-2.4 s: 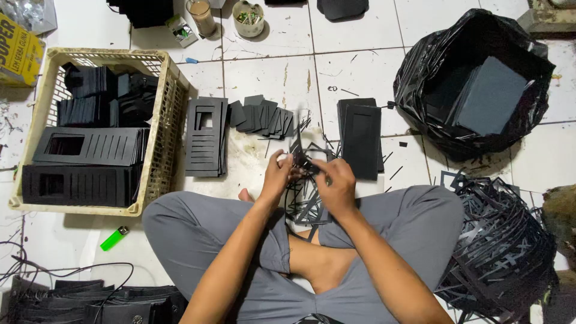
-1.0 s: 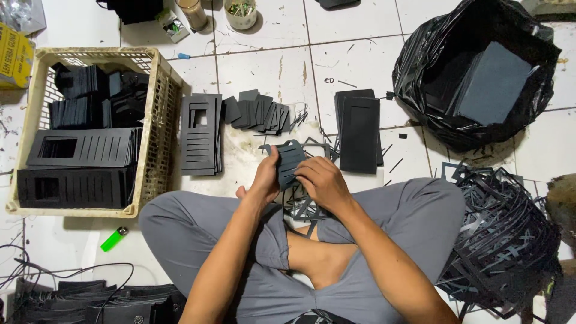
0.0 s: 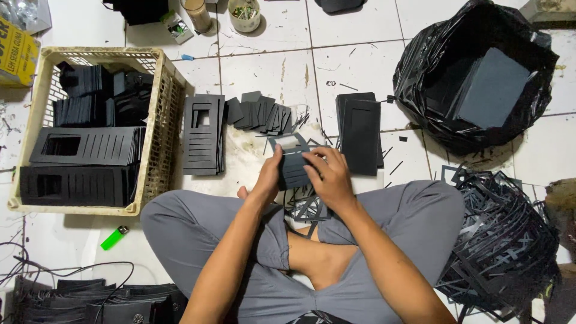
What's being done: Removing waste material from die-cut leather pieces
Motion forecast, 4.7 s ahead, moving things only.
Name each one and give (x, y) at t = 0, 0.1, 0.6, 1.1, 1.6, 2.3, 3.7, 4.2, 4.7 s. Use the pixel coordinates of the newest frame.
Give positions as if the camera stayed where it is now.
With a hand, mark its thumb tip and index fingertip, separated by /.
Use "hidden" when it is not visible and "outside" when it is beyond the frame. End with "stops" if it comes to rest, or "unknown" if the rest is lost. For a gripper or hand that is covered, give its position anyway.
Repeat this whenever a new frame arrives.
black slotted leather panel with window: (292, 162) (293, 168) (299, 161) (300, 161) (303, 156) (298, 161) (300, 153) (311, 152) (308, 151)
left hand: (281, 140)/(286, 155) (278, 143)/(293, 156) (300, 159)/(306, 167) (303, 170)/(305, 166) (304, 170)/(308, 168) (291, 151)/(297, 154) (302, 162)/(301, 157) (313, 185)/(314, 143) (294, 161)/(294, 159)
right hand: (305, 164)/(302, 154) (299, 168)/(296, 157) (305, 169)/(309, 164) (308, 168)/(308, 164) (312, 164)/(311, 165) (315, 159)/(314, 151) (328, 162)/(325, 156) (309, 166)/(308, 158) (309, 164)/(312, 147)

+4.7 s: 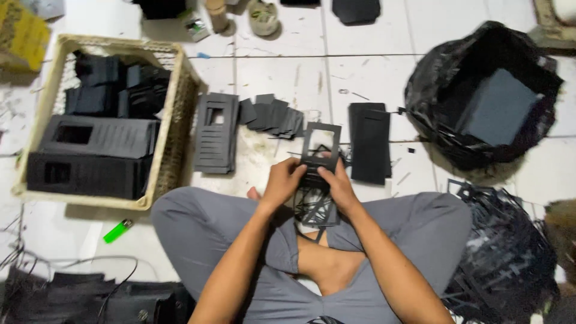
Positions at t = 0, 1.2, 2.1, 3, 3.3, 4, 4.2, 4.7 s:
black slotted leather panel with window: (319, 158) (211, 130) (221, 134) stops
left hand: (305, 167)/(304, 165) (200, 142)/(187, 135) (303, 165)/(306, 158) (298, 163)/(301, 157) stops
right hand: (320, 171)/(323, 154) (352, 158)/(355, 148) (371, 162)/(389, 154) (369, 163)/(391, 157) (369, 163)/(391, 157) (380, 163)/(390, 158) (386, 166)/(390, 160) (378, 164)/(396, 162)

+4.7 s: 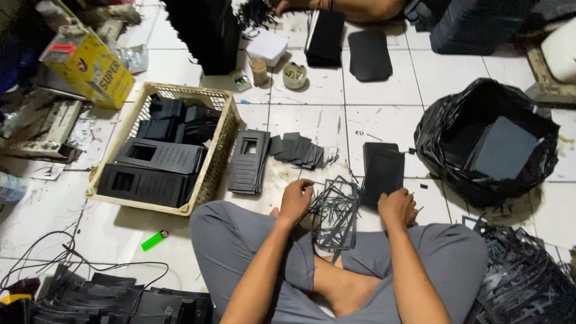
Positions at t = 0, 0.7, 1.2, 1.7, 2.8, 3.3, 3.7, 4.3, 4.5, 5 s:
black slotted leather panel with window: (384, 178) (376, 174) (322, 189) (318, 202) (315, 207) (323, 205) (341, 200) (282, 170) (290, 167) (326, 192)
left hand: (310, 189)/(313, 184) (312, 190)/(315, 185) (305, 171)/(303, 170) (317, 181)/(319, 185) (315, 179)/(319, 195) (304, 180)/(305, 189) (335, 197)/(333, 195) (279, 164)/(281, 171) (281, 162)/(285, 168) (316, 179)/(318, 181)
right hand: (385, 194)/(402, 194) (392, 188)/(398, 191) (350, 198)/(353, 195) (335, 184)/(336, 184) (329, 191)/(330, 192) (339, 191)/(338, 199) (365, 180)/(361, 187) (326, 205)/(322, 207) (321, 215)/(319, 209) (334, 193)/(333, 188)

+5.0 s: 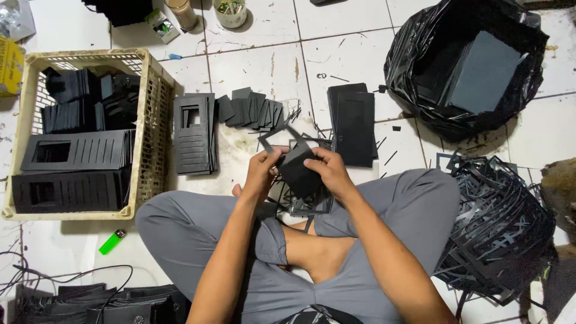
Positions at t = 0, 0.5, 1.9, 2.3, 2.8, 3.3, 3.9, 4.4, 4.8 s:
black slotted leather panel with window: (295, 164) (292, 164) (294, 165) (289, 162) (289, 158) (285, 157) (288, 154) stops
left hand: (281, 150)/(286, 151) (291, 160)/(290, 159) (295, 162)/(295, 161) (288, 157)/(289, 155) (293, 159)/(287, 159) (295, 163)/(292, 163) (290, 155)/(286, 157) (295, 160)/(290, 159) (297, 160)/(293, 161)

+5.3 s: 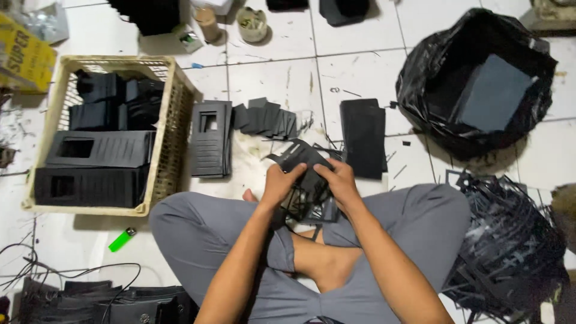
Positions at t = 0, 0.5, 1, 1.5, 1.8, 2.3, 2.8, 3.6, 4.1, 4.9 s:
left hand: (305, 167)/(299, 166) (306, 169)/(303, 180) (308, 169)/(304, 175) (303, 164)/(301, 170) (304, 165)/(300, 171) (311, 169)/(304, 184) (309, 169)/(303, 168) (311, 171)/(307, 169) (298, 162)/(295, 160) (288, 161)/(289, 159)

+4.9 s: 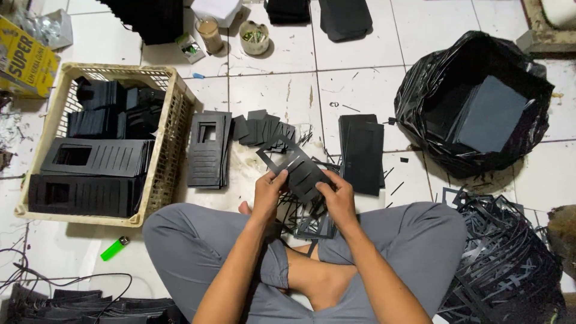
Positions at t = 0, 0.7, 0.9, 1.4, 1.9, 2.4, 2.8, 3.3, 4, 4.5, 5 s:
black slotted leather panel with window: (295, 171) (299, 169) (297, 164) (295, 174) (304, 181) (304, 180) (303, 180) (313, 184) (298, 175) stops
left hand: (285, 173)/(287, 171) (289, 175)/(293, 173) (286, 173)/(290, 175) (280, 166)/(283, 167) (296, 181)/(296, 172) (299, 181)/(296, 166) (298, 180)/(297, 165) (305, 199)/(306, 178) (294, 179)/(290, 165) (289, 174)/(284, 163) (286, 172)/(280, 160)
right hand: (317, 186)/(318, 170) (313, 178)/(311, 178) (307, 181)/(306, 182) (321, 178)/(321, 183) (314, 181)/(313, 177) (312, 186)/(310, 181) (315, 183)/(315, 183) (333, 172)/(332, 171) (310, 179)/(308, 177) (302, 182)/(302, 180) (325, 173)/(322, 173)

